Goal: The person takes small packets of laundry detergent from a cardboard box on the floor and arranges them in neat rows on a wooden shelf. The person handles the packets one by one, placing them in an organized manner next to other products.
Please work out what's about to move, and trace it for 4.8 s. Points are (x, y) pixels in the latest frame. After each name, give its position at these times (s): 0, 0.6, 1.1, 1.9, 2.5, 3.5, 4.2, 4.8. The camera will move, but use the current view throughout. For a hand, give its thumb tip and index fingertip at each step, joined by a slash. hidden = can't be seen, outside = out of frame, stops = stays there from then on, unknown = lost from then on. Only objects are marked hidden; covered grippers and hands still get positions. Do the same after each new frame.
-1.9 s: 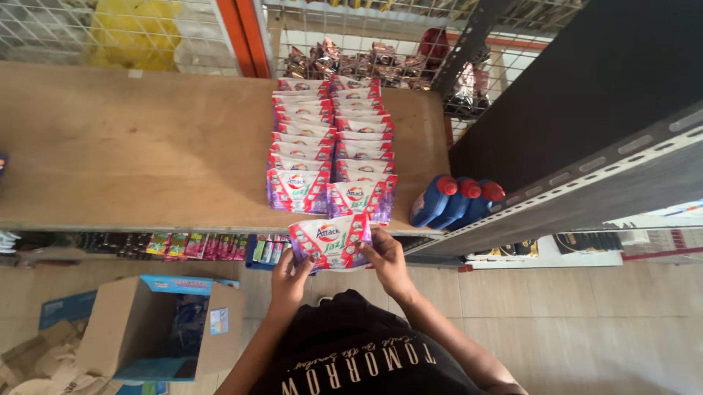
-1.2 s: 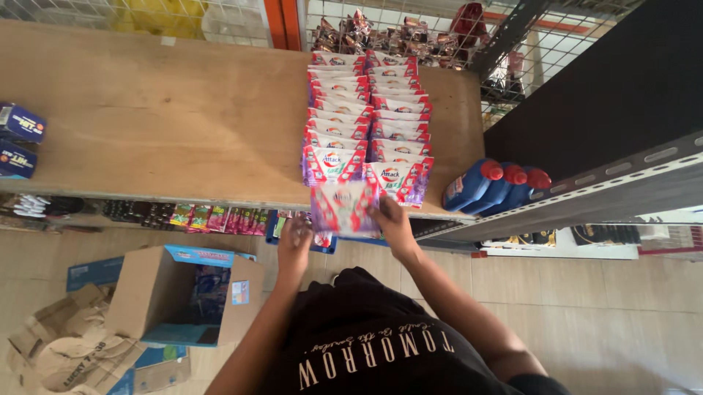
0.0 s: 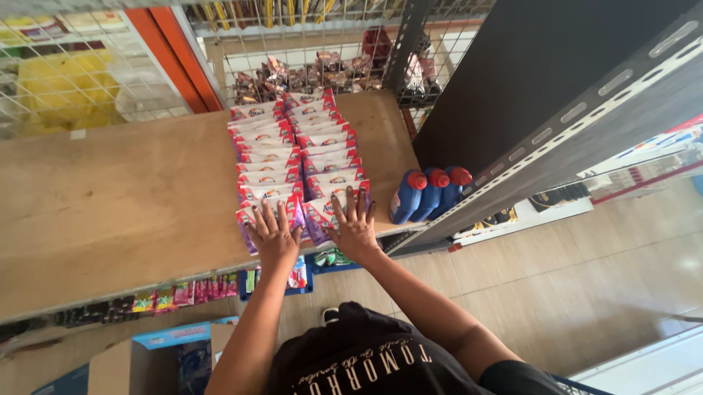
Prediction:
left hand: (301, 228)/(280, 202) (302, 228)/(280, 201) (301, 229)/(280, 203) (301, 232)/(281, 204) (272, 315)/(235, 303) outside outside outside
right hand: (324, 230)/(333, 196) (326, 231)/(334, 196) (325, 231)/(335, 197) (327, 234)/(336, 199) (307, 305)/(290, 284) outside outside outside

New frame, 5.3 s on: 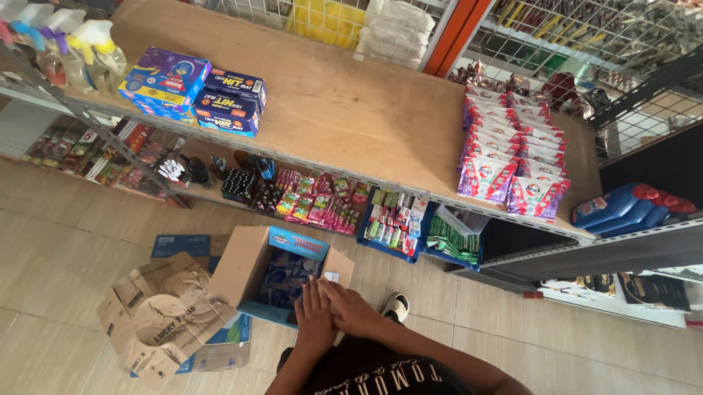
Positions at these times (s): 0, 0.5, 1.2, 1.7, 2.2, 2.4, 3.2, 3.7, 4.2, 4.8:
left hand: (336, 320)/(319, 283) (337, 319)/(321, 282) (329, 320)/(321, 281) (334, 323)/(325, 281) (336, 320)/(326, 284) (339, 321)/(327, 285) (339, 324)/(319, 289) (339, 324)/(321, 290) (335, 318)/(316, 290) (328, 314)/(307, 296)
right hand: (330, 317)/(322, 279) (330, 316)/(322, 278) (328, 318)/(323, 275) (330, 318)/(326, 277) (332, 319)/(329, 279) (333, 318)/(329, 281) (338, 314)/(334, 275) (347, 316)/(340, 278) (351, 313)/(343, 274) (358, 295)/(344, 263)

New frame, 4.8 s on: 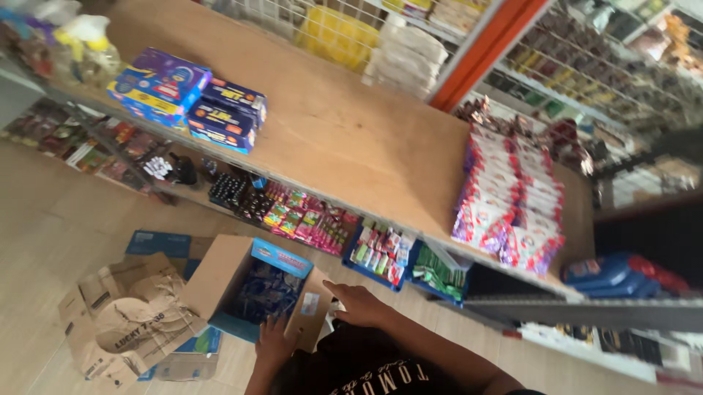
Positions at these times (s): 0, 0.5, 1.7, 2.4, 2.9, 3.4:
blue detergent packets: hidden hidden hidden (284, 311) (304, 330) (325, 361)
left hand: (303, 331)/(284, 309) (310, 361)/(288, 364) (278, 341)/(267, 344) (277, 344)/(265, 348) (285, 348)/(275, 358) (296, 339)/(316, 323)
right hand: (336, 316)/(325, 281) (331, 323)/(310, 305) (290, 332)/(280, 312) (289, 314)/(279, 300) (309, 338)/(298, 318) (333, 378)/(318, 348)

